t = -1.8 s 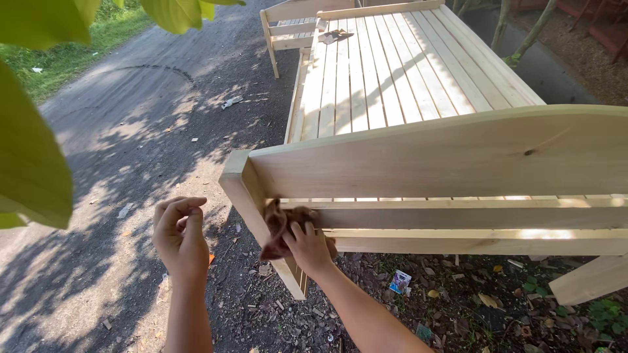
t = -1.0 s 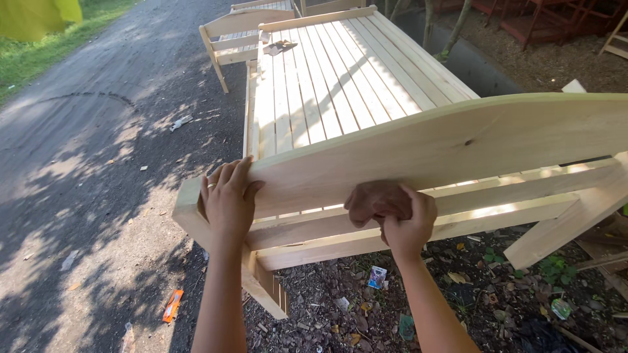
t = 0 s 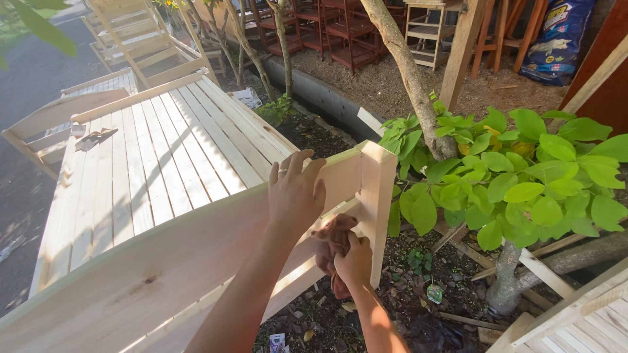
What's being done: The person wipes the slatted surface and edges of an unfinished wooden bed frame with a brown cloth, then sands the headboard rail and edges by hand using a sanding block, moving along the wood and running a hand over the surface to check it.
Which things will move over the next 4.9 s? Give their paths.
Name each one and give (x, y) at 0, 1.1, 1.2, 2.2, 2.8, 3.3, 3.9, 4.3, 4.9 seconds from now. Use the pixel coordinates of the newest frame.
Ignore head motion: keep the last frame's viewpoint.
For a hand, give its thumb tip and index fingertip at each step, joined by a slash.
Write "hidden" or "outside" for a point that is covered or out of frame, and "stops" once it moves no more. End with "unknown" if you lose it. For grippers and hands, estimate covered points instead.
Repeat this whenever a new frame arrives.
brown cloth: (336, 247) (357, 258) (356, 257) (220, 223) outside outside outside outside outside
left hand: (318, 184)/(320, 164) (349, 153)/(348, 154) (347, 154)/(345, 153) outside outside outside outside outside outside
right hand: (338, 247)/(345, 223) (364, 256)/(364, 228) (364, 255)/(364, 227) (187, 251)/(193, 215) outside outside outside outside outside/(3, 200)

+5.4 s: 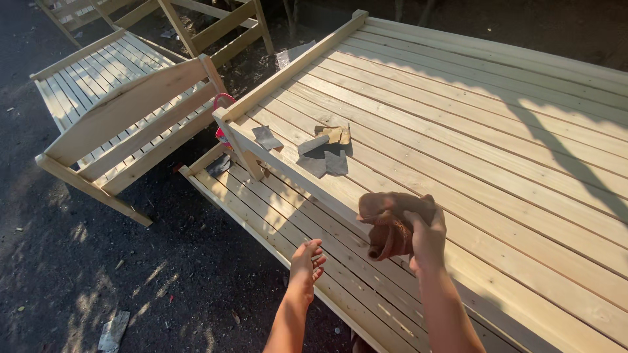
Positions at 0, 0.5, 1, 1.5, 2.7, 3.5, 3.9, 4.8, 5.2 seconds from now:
brown cloth: (392, 223) (367, 192) stops
dark gray sandpaper piece with tan backing: (266, 138) (266, 138) (264, 137) (292, 128) hidden hidden hidden hidden hidden
left hand: (314, 246)/(319, 244) (291, 191)/(296, 189) (274, 155)/(266, 143) (303, 147)/(304, 140) outside unknown
right hand: (408, 213)/(421, 199) (379, 183)/(397, 162) (315, 173)/(316, 159) (328, 175)/(334, 160) unknown

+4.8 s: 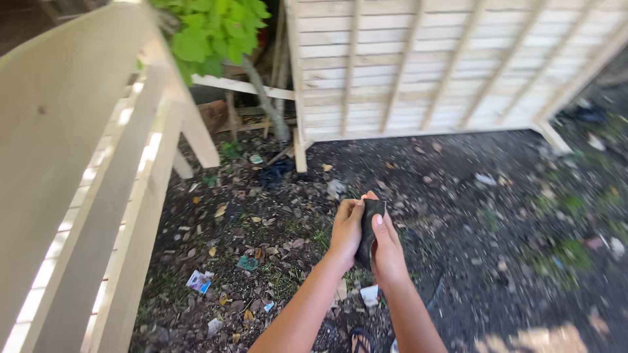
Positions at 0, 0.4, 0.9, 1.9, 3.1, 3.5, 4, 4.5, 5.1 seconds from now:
dark gray sandpaper piece with tan backing: (371, 229) (306, 176) (265, 129) (73, 46) (49, 62) (51, 107) (48, 119) (66, 101) (87, 51)
left hand: (359, 201)/(366, 206) (293, 163)/(298, 165) (239, 124)/(243, 123) outside outside outside outside outside outside/(2, 94)
right hand: (377, 216)/(370, 198) (308, 164)/(297, 152) (253, 106)/(245, 101) (64, 58)/(68, 33) (50, 79)/(50, 54) (56, 118)/(50, 92) (56, 140)/(46, 114) (71, 115)/(58, 88) (85, 62)/(82, 53)

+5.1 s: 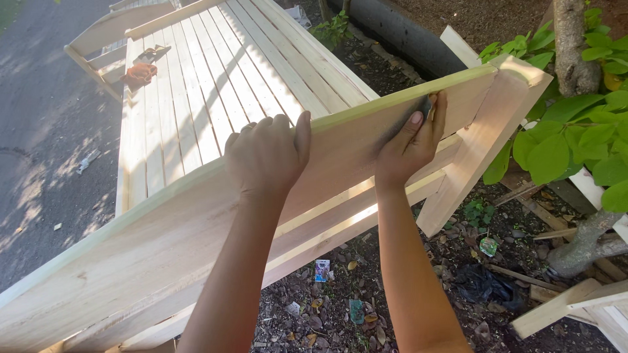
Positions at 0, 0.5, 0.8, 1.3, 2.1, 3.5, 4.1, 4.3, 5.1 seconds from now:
dark gray sandpaper piece with tan backing: (429, 106) (407, 107) (354, 147) (388, 121) (384, 126) (337, 179) (394, 134) (361, 166) (379, 152)
left hand: (300, 116)/(279, 151) (293, 122)/(281, 156) (292, 125)/(282, 155) (290, 128)/(280, 159) (291, 129)/(280, 161) (292, 127)/(282, 160) (290, 131)/(279, 163) (309, 119)/(292, 148) (352, 115)/(328, 141)
right hand: (411, 120)/(423, 102) (379, 130)/(406, 110) (343, 163)/(361, 141) (368, 149)/(391, 128) (369, 150)/(391, 126) (343, 173)/(352, 150) (380, 156)/(395, 137) (362, 169)/(375, 148) (375, 161)/(390, 139)

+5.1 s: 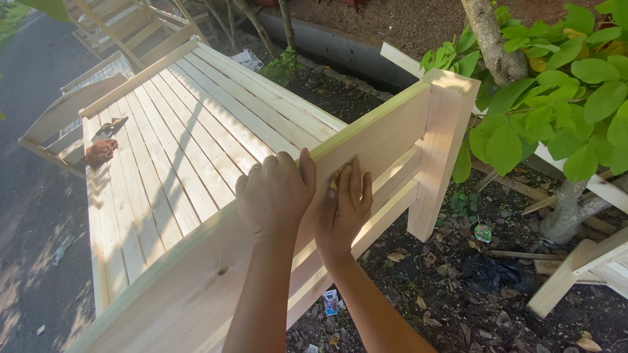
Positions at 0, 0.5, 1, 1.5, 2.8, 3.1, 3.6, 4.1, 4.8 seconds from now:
dark gray sandpaper piece with tan backing: (339, 176) (337, 198) (344, 174) (356, 146) (327, 187) (378, 133) (372, 144) (379, 142) (366, 167)
left hand: (301, 150)/(285, 180) (297, 155)/(284, 186) (296, 159)/(284, 189) (296, 159)/(283, 188) (295, 159)/(283, 188) (293, 160)/(282, 190) (291, 163)/(280, 191) (293, 162)/(280, 191) (339, 142)/(310, 169)
right hand: (337, 187)/(346, 162) (339, 197)/(346, 174) (339, 183)/(349, 159) (344, 176)/(353, 151) (331, 191)/(340, 166) (367, 155)/(381, 131) (364, 158)/(370, 138) (377, 154)/(381, 131) (368, 172)/(374, 150)

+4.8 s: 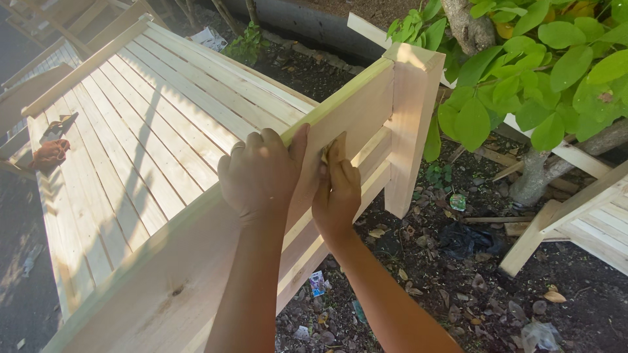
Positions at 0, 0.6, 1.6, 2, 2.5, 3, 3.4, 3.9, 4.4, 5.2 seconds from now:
dark gray sandpaper piece with tan backing: (334, 151) (378, 94) (325, 139) (314, 154) (350, 103) (367, 53) (369, 74) (365, 55) (379, 84) (305, 138)
left hand: (300, 127)/(271, 159) (288, 114)/(274, 150) (260, 105)/(258, 140) (255, 111)/(254, 142) (252, 118)/(254, 150) (251, 117)/(252, 150) (252, 116)/(253, 151) (253, 117)/(254, 148) stops
right hand: (336, 156)/(341, 132) (365, 106)/(362, 91) (330, 137)/(327, 110) (322, 141)/(319, 115) (345, 114)/(344, 88) (358, 85)/(358, 57) (364, 94)/(361, 67) (359, 82)/(360, 55) (362, 103)/(364, 82) (305, 150)/(299, 116)

